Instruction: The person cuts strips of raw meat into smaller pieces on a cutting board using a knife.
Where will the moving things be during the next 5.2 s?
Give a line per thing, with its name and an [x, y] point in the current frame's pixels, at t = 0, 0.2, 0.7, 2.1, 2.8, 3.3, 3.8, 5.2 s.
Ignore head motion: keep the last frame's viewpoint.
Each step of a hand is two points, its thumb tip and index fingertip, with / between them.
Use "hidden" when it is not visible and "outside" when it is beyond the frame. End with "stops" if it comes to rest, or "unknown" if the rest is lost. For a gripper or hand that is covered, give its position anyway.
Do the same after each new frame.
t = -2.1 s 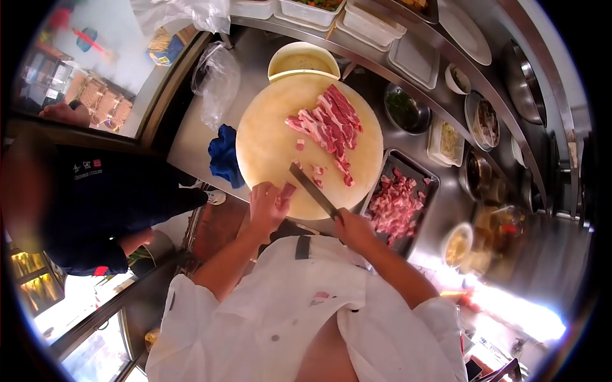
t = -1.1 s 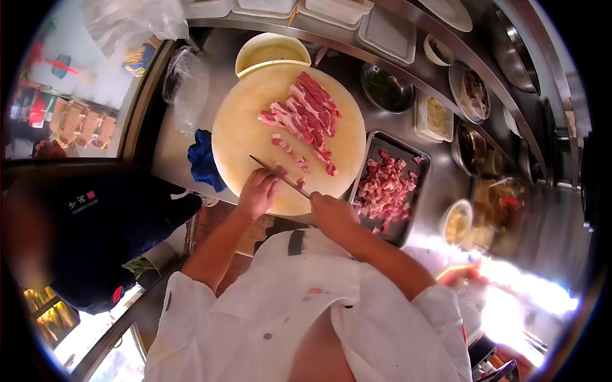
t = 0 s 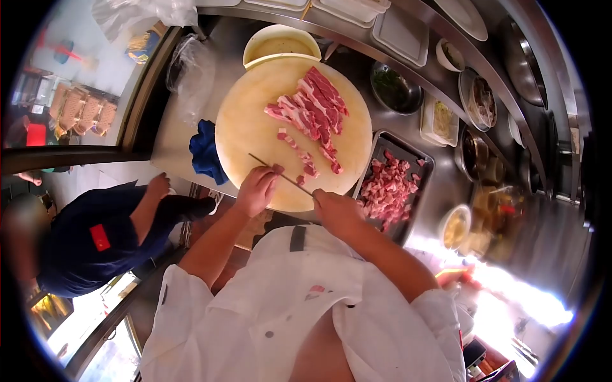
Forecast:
cleaver knife: [288, 180] [287, 181] [291, 179] [313, 198] [269, 186] [263, 156] [373, 188] [442, 243]
short strip of raw meat: [272, 177] [272, 177] [268, 180] [258, 184] [259, 181] hidden hidden hidden
left hand: [274, 181]/[276, 175] [272, 181]/[274, 174] [271, 182]/[272, 176] [260, 185]/[260, 179] [260, 188]/[263, 184] [260, 189]/[255, 188] [288, 174]/[274, 151] [287, 169]/[284, 161]
right hand: [318, 203]/[322, 201] [319, 204]/[323, 201] [323, 203]/[324, 198] [338, 220]/[343, 220] [293, 213]/[300, 213] [284, 183]/[289, 180] [377, 220]/[380, 213] [434, 267]/[432, 264]

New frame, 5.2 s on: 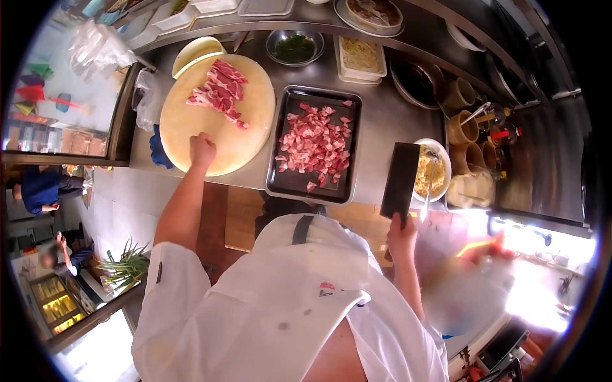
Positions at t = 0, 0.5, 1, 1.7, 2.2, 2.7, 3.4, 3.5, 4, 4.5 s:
cleaver knife: [400, 185] [362, 159] [285, 146] [229, 154] [239, 146] [229, 134] [200, 126] [191, 121] [215, 124] [192, 127]
thin strip of raw meat: [201, 102] [201, 102] [201, 102] [209, 107] [194, 132] [196, 138] [199, 131] [198, 130] [197, 137] [195, 135]
left hand: [214, 144]/[211, 138] [197, 119]/[195, 116] [200, 111]/[199, 108] [199, 112]/[195, 109] [185, 138]/[179, 131] [192, 148]/[190, 130] [200, 133]/[201, 128] [200, 135]/[202, 128] [197, 140]/[197, 129] [199, 140]/[200, 134]
right hand: [396, 217]/[396, 217] [360, 190]/[362, 195] [285, 175]/[291, 185] [239, 172]/[248, 173] [247, 165]/[257, 168] [240, 155]/[247, 154] [219, 136]/[223, 135] [212, 134]/[216, 132] [231, 137]/[237, 136] [212, 144]/[214, 140]

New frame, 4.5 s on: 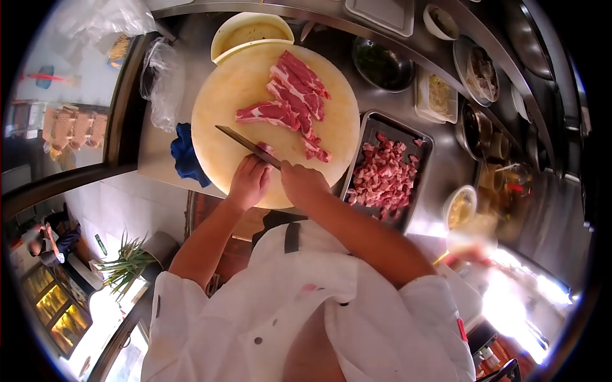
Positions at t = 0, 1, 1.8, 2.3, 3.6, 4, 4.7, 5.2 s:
cleaver knife: [256, 150] [252, 154] [271, 176] [294, 175] [263, 188] [237, 168] [263, 194] [238, 177]
thin strip of raw meat: [258, 159] [256, 165] [257, 171] [253, 177] [248, 180] [247, 179] [243, 183] [242, 179]
left hand: [267, 170]/[270, 162] [265, 171]/[266, 165] [259, 177]/[261, 169] [253, 181]/[254, 175] [252, 185]/[254, 177] [253, 186]/[254, 180] [244, 192]/[249, 182] [247, 191]/[249, 185]
right hand: [290, 180]/[291, 174] [284, 184]/[286, 177] [305, 208]/[306, 201] [319, 203]/[324, 201] [303, 219]/[303, 213] [270, 195]/[272, 189] [294, 216]/[300, 215] [269, 201]/[275, 197]

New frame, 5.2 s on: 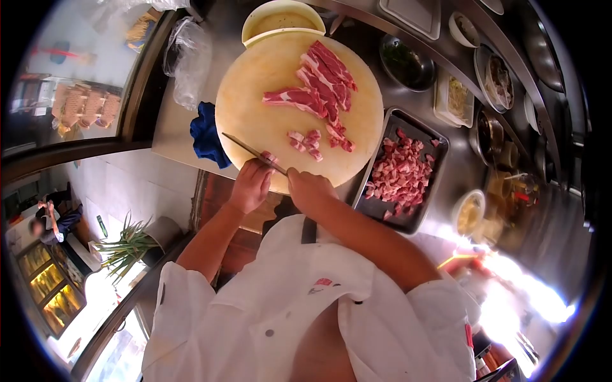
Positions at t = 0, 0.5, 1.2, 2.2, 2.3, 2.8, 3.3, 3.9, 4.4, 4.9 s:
cleaver knife: [262, 158] [312, 161] [294, 177] [281, 175] [298, 180] [374, 177] [422, 209] [451, 235] [421, 228] [353, 196]
thin strip of raw meat: [265, 161] [267, 170] [269, 170] [274, 175] [270, 174] hidden hidden hidden hidden hidden
handful of diced meat: [307, 143] [307, 143] [307, 143] [307, 143] [307, 143] [299, 149] [322, 139] [391, 165] hidden hidden
left hand: [268, 174]/[273, 168] [274, 177]/[273, 168] [268, 177]/[271, 171] [275, 177]/[276, 172] [268, 176]/[264, 173] [291, 169]/[283, 142] [337, 149]/[328, 128] [405, 172]/[400, 164] [285, 118]/[285, 100] [281, 119]/[272, 108]
right hand: [293, 184]/[298, 182] [338, 189]/[342, 188] [321, 204]/[325, 202] [320, 194]/[318, 187] [335, 199]/[335, 193] [381, 209]/[384, 207] [416, 238]/[412, 241] [444, 259]/[438, 259] [418, 254]/[416, 255] [359, 229]/[364, 231]

